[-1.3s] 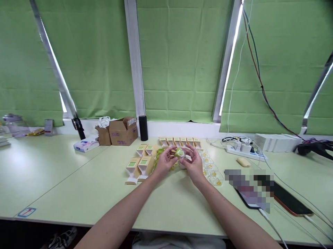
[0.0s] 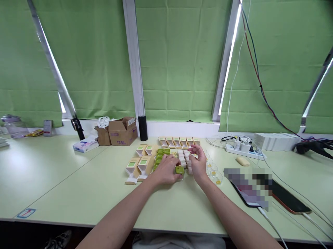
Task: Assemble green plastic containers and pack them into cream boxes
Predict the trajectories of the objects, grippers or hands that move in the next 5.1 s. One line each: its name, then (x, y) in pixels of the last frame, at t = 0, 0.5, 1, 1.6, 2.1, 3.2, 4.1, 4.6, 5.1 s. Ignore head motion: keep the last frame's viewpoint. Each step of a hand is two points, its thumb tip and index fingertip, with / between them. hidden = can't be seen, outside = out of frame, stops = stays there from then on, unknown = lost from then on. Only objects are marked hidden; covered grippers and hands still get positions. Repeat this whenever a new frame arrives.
cream box with green label: (162, 141) (162, 141) (162, 141) (162, 139) (160, 133) (183, 144) (176, 153) (171, 146) (172, 148)
left hand: (182, 178)/(181, 170) (174, 157)/(173, 155) (165, 150)/(165, 150) (168, 147)/(166, 150) (165, 143)/(166, 135) (173, 160)/(171, 145) (172, 162)/(171, 153) (170, 153)/(169, 146) (168, 149)/(165, 144)
right hand: (190, 155)/(192, 146) (190, 156)/(191, 147) (189, 155)/(191, 148) (189, 155)/(191, 147) (188, 154)/(190, 147) (182, 154)/(184, 144) (187, 155)/(185, 146) (186, 155)/(185, 146) (181, 158)/(176, 150)

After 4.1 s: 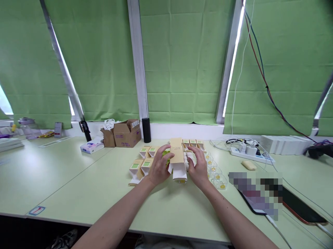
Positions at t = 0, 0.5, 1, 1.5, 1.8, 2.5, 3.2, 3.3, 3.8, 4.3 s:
cream box with green label: (177, 156) (173, 149) (175, 151) (176, 149) (178, 151) (178, 154) (180, 155) (181, 154) (180, 154) (178, 152)
left hand: (175, 164)/(173, 155) (173, 155)/(172, 148) (171, 151)/(169, 147) (173, 155)/(170, 146) (176, 160)/(174, 150) (177, 160)/(175, 154) (179, 162)/(177, 153) (179, 163)/(178, 152) (181, 167)/(178, 150) (177, 162)/(174, 152)
right hand: (190, 158)/(188, 149) (189, 158)/(188, 148) (185, 161)/(179, 152) (183, 155)/(179, 148) (184, 158)/(181, 149) (183, 162)/(181, 152) stops

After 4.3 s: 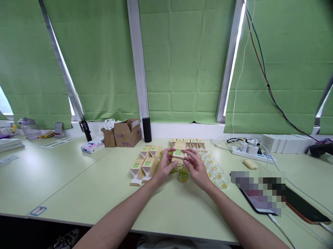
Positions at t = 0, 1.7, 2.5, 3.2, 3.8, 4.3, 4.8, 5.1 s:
green and clear plastic container: (184, 176) (184, 176) (184, 176) (183, 175) (192, 157) (196, 151) stops
cream box with green label: (179, 151) (179, 151) (175, 147) (176, 156) (176, 161) (182, 176) stops
right hand: (185, 160)/(182, 151) (184, 159)/(182, 153) (184, 166)/(179, 153) (184, 178)/(181, 173) (191, 160)/(190, 152) (196, 152)/(197, 145) (196, 151)/(200, 144) (197, 152)/(200, 144)

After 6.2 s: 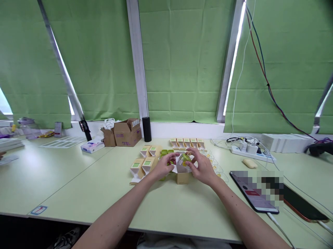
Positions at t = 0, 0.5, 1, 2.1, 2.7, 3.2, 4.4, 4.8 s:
green and clear plastic container: (185, 160) (183, 165) (180, 170) (181, 171) (181, 172) (181, 172) hidden hidden
left hand: (173, 169)/(180, 156) (173, 170)/(180, 155) (172, 170)/(180, 155) (172, 169)/(180, 155) (173, 168)/(180, 155) (177, 167)/(180, 156) stops
right hand: (188, 162)/(186, 152) (185, 168)/(184, 158) (185, 170)/(183, 168) (184, 168)/(183, 171) (189, 160)/(188, 162) (193, 161)/(189, 157) (187, 165)/(186, 157) (186, 166)/(187, 155)

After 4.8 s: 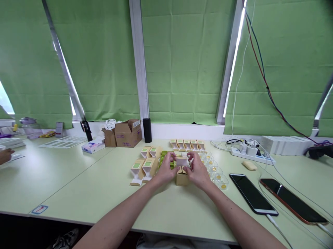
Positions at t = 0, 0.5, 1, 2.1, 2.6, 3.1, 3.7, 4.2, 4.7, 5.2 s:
cream box with green label: (182, 177) (182, 177) (182, 178) (182, 177) (182, 176) (182, 176) (182, 175) (182, 175) (184, 175) (169, 138)
left hand: (180, 167)/(176, 159) (178, 169)/(180, 166) (175, 166)/(179, 165) (178, 173)/(178, 177) (174, 165)/(179, 165) (173, 165)/(180, 166) (172, 166)/(176, 171) (176, 166)/(179, 166) (181, 179)/(189, 167) (169, 142)/(172, 135)
right hand: (186, 167)/(188, 156) (190, 168)/(186, 164) (187, 172)/(185, 170) (188, 176)/(188, 178) (190, 175)/(183, 163) (187, 177)/(181, 163) (194, 174)/(182, 160) (195, 165)/(189, 156) (197, 163)/(191, 153) (195, 163)/(190, 152)

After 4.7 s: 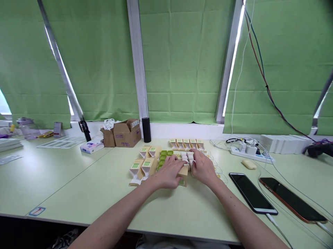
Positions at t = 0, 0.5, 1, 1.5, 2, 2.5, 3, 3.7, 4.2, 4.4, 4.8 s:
cream box with green label: (183, 175) (169, 138) (166, 143) (167, 143) (166, 143) stops
left hand: (180, 179)/(188, 167) (168, 142)/(171, 135) (167, 145)/(167, 141) (165, 146)/(167, 143) (167, 152)/(169, 146) (170, 148)/(169, 145) (166, 143)/(168, 137) (163, 166)/(164, 169) (160, 182)/(158, 179) (157, 181)/(157, 181) (159, 179)/(160, 182)
right hand: (196, 163)/(190, 152) (194, 163)/(189, 152) (192, 164)/(187, 152) (191, 163)/(186, 152) (189, 164)/(185, 153) (188, 165)/(184, 154) (187, 167)/(183, 163) (181, 182)/(180, 185) (179, 182)/(179, 184) (179, 182)/(179, 184) (180, 180)/(177, 176)

